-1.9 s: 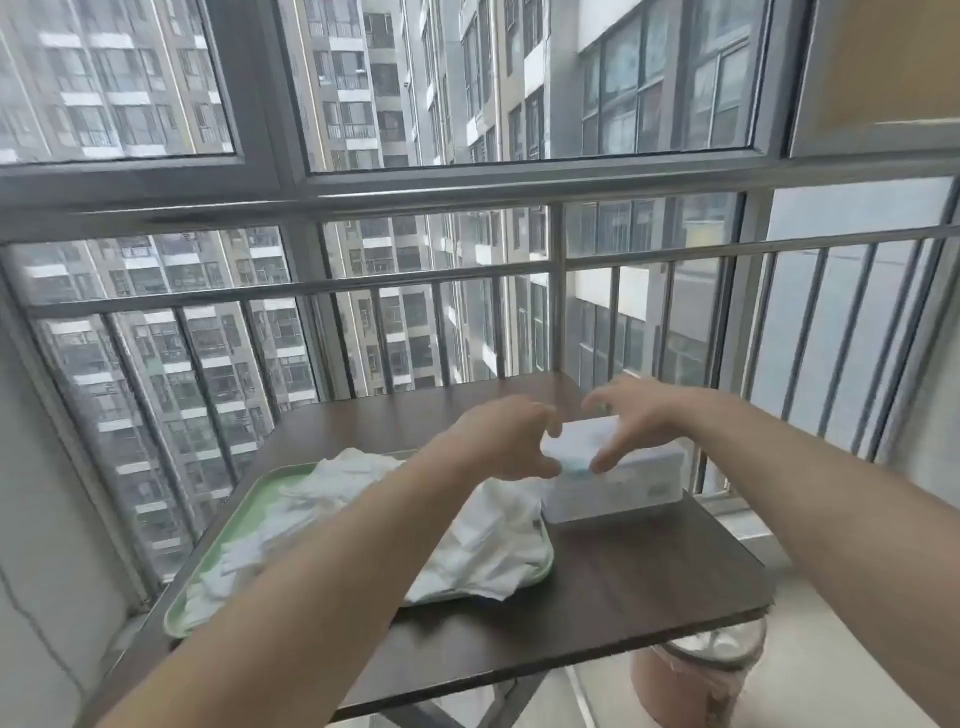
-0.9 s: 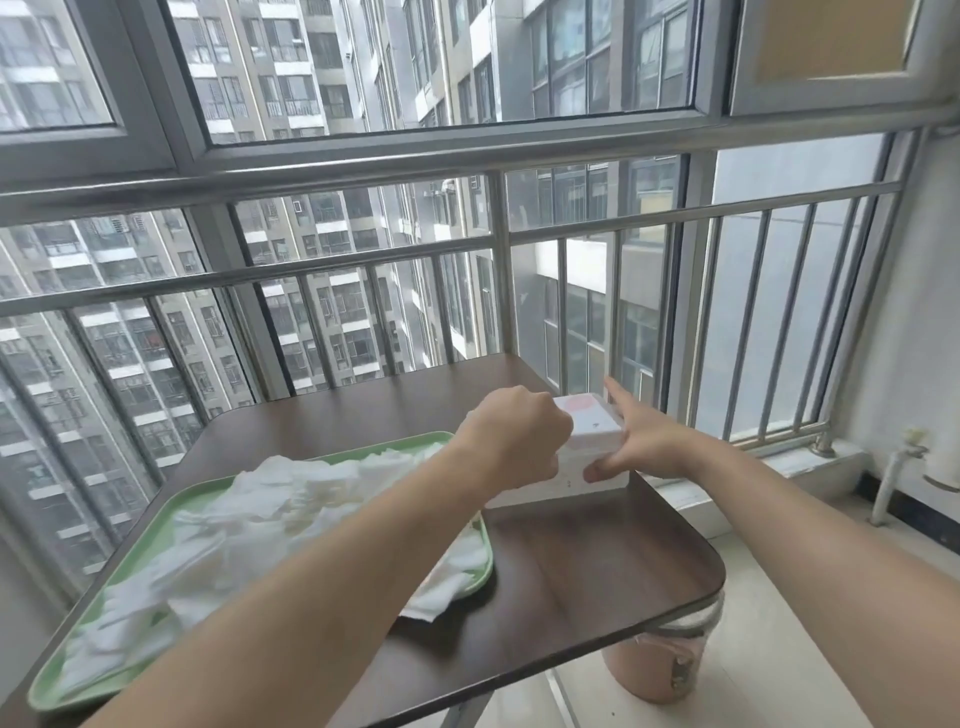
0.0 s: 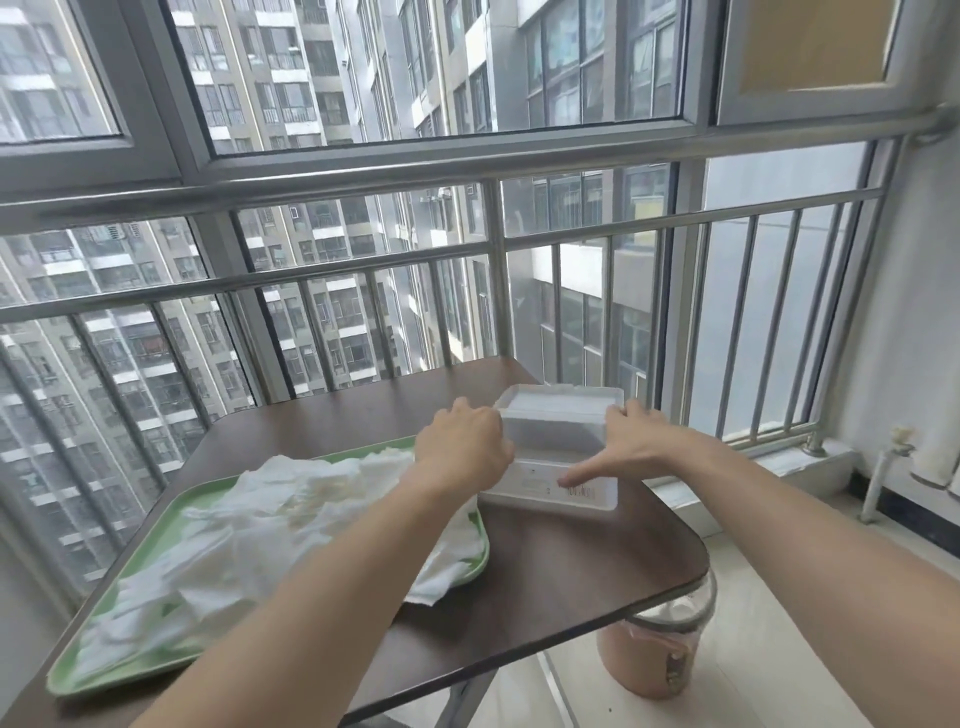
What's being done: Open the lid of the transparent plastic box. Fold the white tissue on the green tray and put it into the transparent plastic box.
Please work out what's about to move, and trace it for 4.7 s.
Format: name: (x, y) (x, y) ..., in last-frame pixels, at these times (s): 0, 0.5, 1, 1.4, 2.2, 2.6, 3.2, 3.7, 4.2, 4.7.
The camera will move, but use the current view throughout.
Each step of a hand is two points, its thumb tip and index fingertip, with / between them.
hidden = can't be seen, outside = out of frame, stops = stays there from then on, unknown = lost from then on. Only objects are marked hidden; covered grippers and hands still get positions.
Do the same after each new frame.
transparent plastic box with hinged lid: (552, 455) (544, 485) (516, 468) stops
stack of white tissues: hidden hidden hidden hidden (316, 435) (295, 427) (312, 422) (308, 420) (287, 427) (263, 431)
left hand: (504, 438)/(492, 435) (507, 463)/(498, 447) (380, 439)/(393, 435) (341, 478)/(355, 471) (326, 433)/(315, 417) (298, 424)/(297, 412) (306, 438)/(302, 420) (290, 418)/(309, 417) (288, 423)/(289, 414) (268, 412)/(256, 413)
right hand: (556, 477)/(609, 418) (577, 450)/(599, 444) (469, 441)/(475, 445) (388, 485)/(411, 467) (345, 457)/(355, 444) (350, 486)/(342, 475) (343, 409)/(332, 415) (313, 428)/(315, 423) (302, 436)/(334, 442) (322, 548)/(319, 516)

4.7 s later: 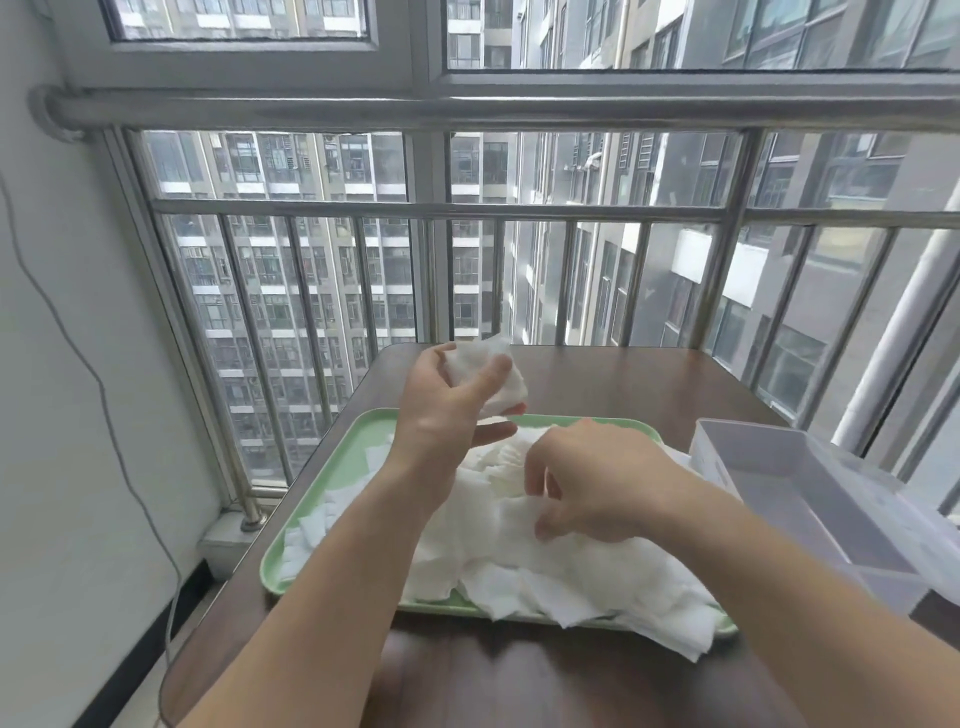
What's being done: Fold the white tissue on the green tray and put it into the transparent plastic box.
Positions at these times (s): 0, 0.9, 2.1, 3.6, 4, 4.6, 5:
stack of white tissues: (487, 375) (526, 385) (408, 393) (503, 437) (522, 441) (467, 393) (473, 392)
left hand: (504, 355)/(479, 352) (505, 372)/(526, 365) (400, 393)/(419, 375) (486, 423)/(488, 403) (522, 413)/(544, 425) (464, 389)/(455, 369) (486, 401)/(454, 366)
right hand: (531, 527)/(527, 488) (540, 405)/(554, 376) (468, 523)/(459, 470) (533, 442)/(538, 447) (526, 427)/(536, 428) (502, 416)/(542, 404) (557, 377)/(558, 378)

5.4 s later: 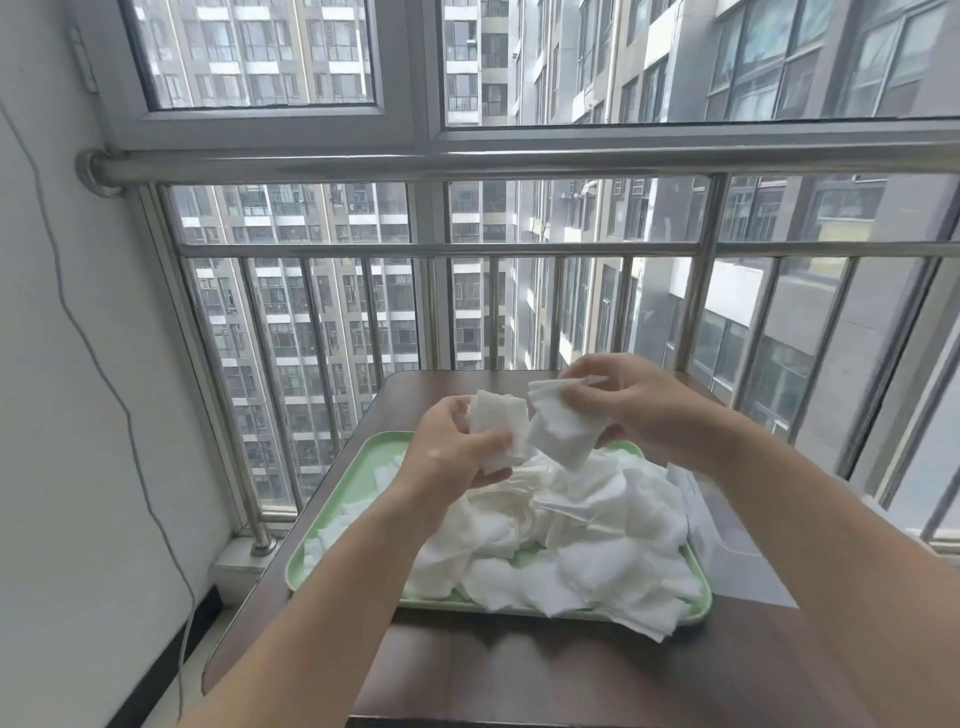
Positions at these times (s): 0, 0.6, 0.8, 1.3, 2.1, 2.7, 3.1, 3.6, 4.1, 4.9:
stack of white tissues: (501, 425) (546, 444) (547, 442) (552, 446) (636, 453) (729, 420) (761, 450) (752, 471) (752, 475) (739, 476)
left hand: (515, 439)/(494, 409) (551, 476)/(560, 442) (549, 474)/(564, 436) (542, 473)/(555, 437) (626, 489)/(644, 442) (706, 443)/(689, 406) (719, 492)/(712, 462) (717, 505)/(712, 473) (714, 500)/(709, 473) (588, 448)/(610, 433)
right hand: (560, 394)/(558, 395) (544, 409)/(542, 405) (541, 406)/(539, 402) (584, 368)/(580, 365) (613, 436)/(622, 408) (724, 424)/(716, 415) (765, 443)/(741, 425) (755, 459)/(728, 446) (759, 457)/(738, 449) (639, 482)/(608, 444)

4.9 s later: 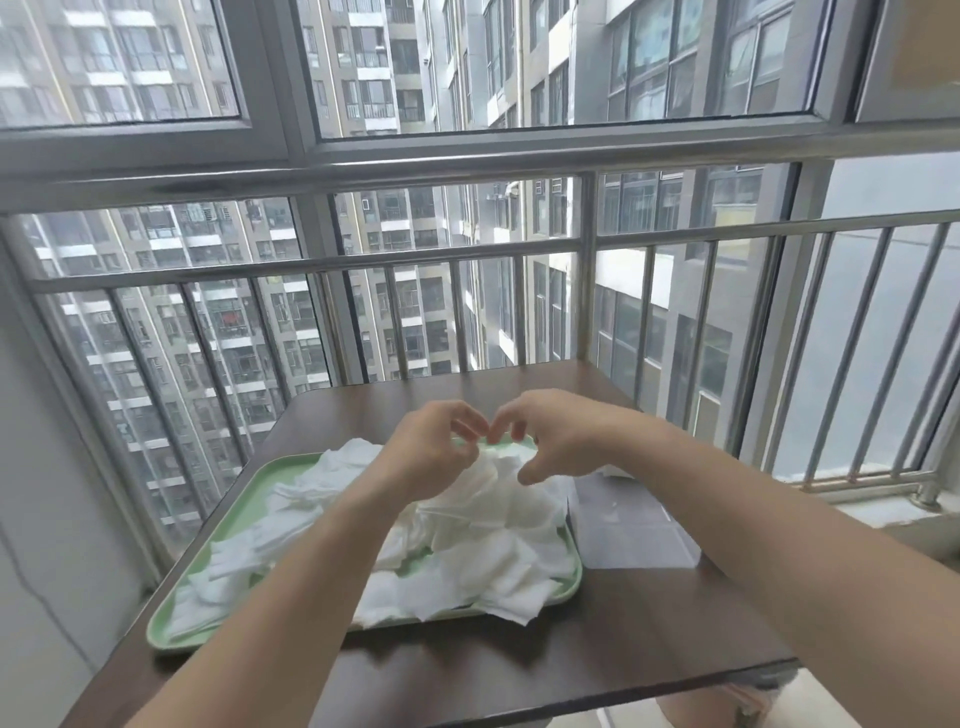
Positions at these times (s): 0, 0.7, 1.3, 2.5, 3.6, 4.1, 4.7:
stack of white tissues: hidden (443, 415) (413, 409) (411, 414) (408, 429) (442, 438) (436, 429)
left hand: (471, 448)/(489, 431) (455, 417)/(450, 419) (422, 407)/(420, 395) (376, 388)/(419, 397) (400, 431)/(410, 416) (444, 444)/(439, 429) (433, 432)/(435, 415)
right hand: (516, 474)/(488, 442) (473, 396)/(466, 396) (461, 436)/(462, 430) (411, 420)/(429, 410) (464, 427)/(455, 426) (447, 420)/(447, 415) (435, 426)/(442, 401)

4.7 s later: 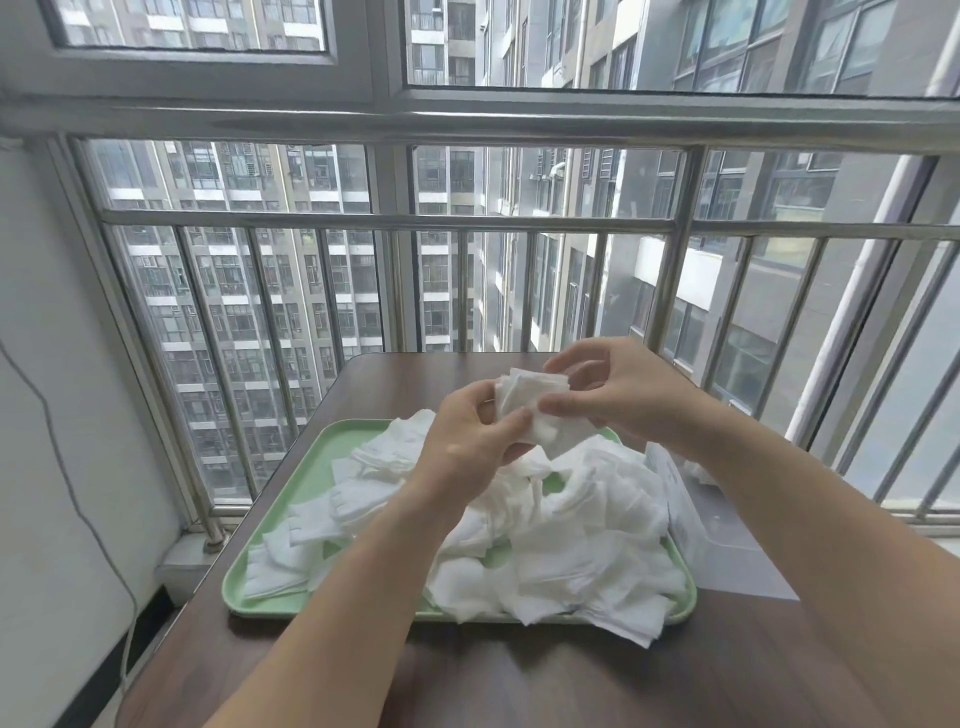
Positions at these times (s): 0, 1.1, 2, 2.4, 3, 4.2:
stack of white tissues: (535, 410) (544, 406) (727, 414) (748, 469) (742, 464) (761, 466)
left hand: (532, 413)/(531, 394) (547, 420)/(555, 396) (670, 434)/(653, 410) (706, 490)/(684, 465) (705, 482)/(687, 471) (527, 526)/(535, 520)
right hand: (540, 407)/(545, 380) (548, 410)/(551, 405) (712, 399)/(722, 396) (740, 456)/(730, 434) (757, 436)/(722, 422) (602, 513)/(593, 510)

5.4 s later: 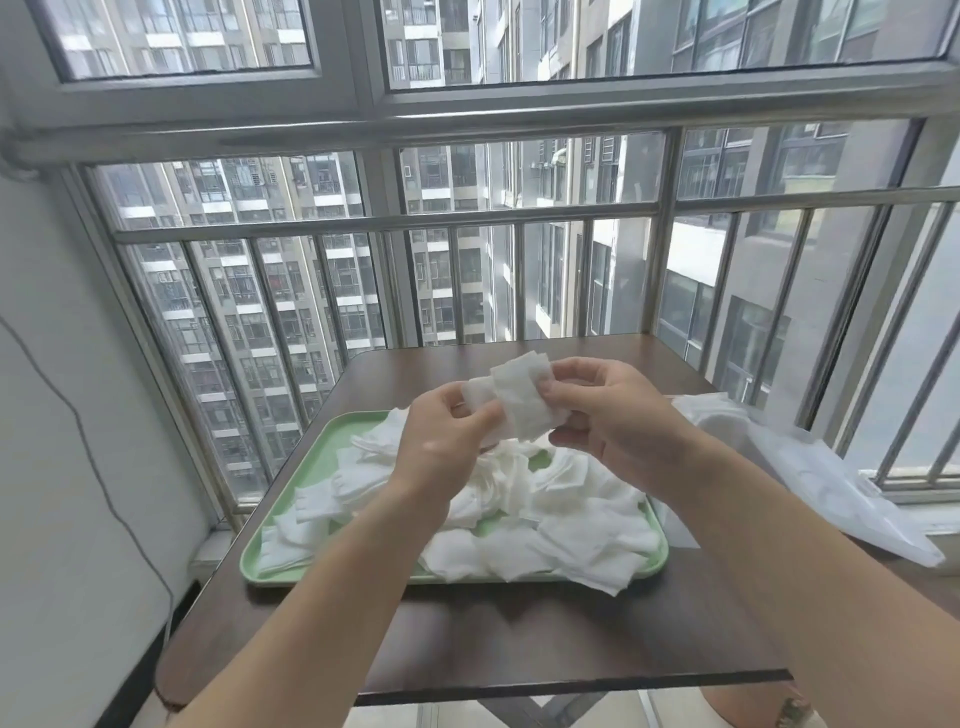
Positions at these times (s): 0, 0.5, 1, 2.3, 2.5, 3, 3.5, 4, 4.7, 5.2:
stack of white tissues: (510, 399) (507, 401) (503, 401) (503, 413) (511, 416) (486, 403) (352, 377) (323, 391) (404, 395) (440, 398)
left hand: (513, 406)/(512, 397) (493, 394)/(516, 391) (471, 367)/(510, 381) (513, 424)/(509, 408) (524, 420)/(521, 405) (487, 409)/(491, 392) (346, 387)/(350, 366) (316, 401)/(319, 384) (404, 407)/(402, 383) (428, 398)/(446, 386)
right hand: (535, 387)/(528, 382) (516, 401)/(517, 393) (511, 395)/(524, 390) (522, 407)/(527, 369) (514, 418)/(526, 381) (493, 388)/(517, 382) (407, 424)/(407, 417) (388, 426)/(386, 430) (415, 376)/(397, 365) (437, 386)/(442, 353)

